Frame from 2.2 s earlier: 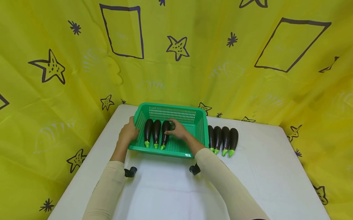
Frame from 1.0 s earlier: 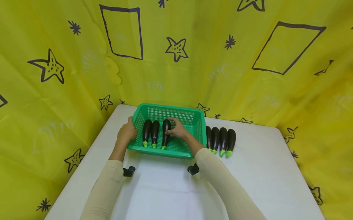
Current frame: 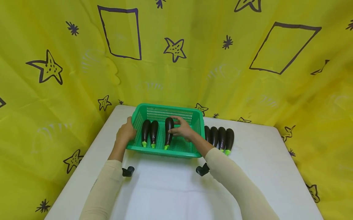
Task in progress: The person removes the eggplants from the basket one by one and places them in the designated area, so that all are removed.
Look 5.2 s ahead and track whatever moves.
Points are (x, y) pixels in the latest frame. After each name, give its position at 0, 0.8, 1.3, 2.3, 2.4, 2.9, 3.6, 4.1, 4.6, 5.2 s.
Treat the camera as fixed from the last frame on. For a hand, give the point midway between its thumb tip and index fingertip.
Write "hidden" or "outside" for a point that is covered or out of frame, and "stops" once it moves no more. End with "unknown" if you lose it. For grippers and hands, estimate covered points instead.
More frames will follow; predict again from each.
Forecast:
dark purple eggplant with green stem: (169, 132) (179, 126) (187, 124) (202, 126) (202, 127) (208, 128) (217, 133) (223, 136) (227, 137) (236, 139)
right hand: (173, 124) (183, 118) (192, 116) (207, 118) (207, 118) (213, 120) (224, 124) (230, 127) (235, 130) (243, 132)

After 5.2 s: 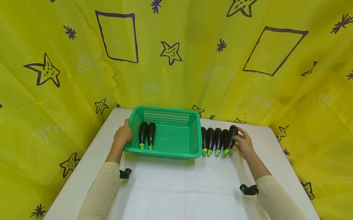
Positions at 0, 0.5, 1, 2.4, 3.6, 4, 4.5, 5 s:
right hand: (239, 132) (242, 133) (243, 136) (241, 137) (238, 134) (238, 135) (232, 131) (215, 127)

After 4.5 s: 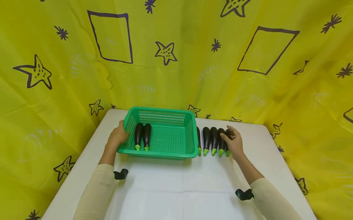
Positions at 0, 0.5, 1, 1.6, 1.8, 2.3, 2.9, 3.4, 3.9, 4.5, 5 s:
right hand: (228, 130) (211, 127) (196, 125) (179, 124) (174, 122) (170, 121) (162, 116) (154, 120) (148, 127) (148, 128) (147, 129)

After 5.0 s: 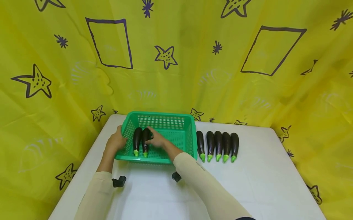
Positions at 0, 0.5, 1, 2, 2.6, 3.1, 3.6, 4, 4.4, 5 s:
dark purple eggplant with green stem: (146, 141) (145, 142) (145, 142) (149, 141) (159, 139) (166, 136) (175, 132) (187, 134) (203, 138) (224, 147)
right hand: (149, 134) (147, 136) (148, 134) (151, 132) (161, 130) (168, 126) (178, 121) (191, 122) (208, 126) (231, 137)

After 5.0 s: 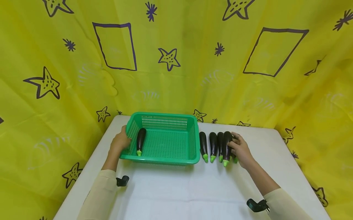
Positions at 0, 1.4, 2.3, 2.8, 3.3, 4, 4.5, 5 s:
dark purple eggplant with green stem: (227, 147) (247, 150) stops
right hand: (233, 138) (255, 142) (255, 142) (256, 136) (240, 132) (203, 126) (180, 124) (163, 123)

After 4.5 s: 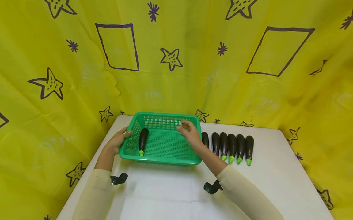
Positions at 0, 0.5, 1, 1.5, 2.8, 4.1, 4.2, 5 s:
right hand: (182, 124) (165, 124) (157, 122) (154, 126) (147, 137) (144, 140) (144, 140) (145, 136)

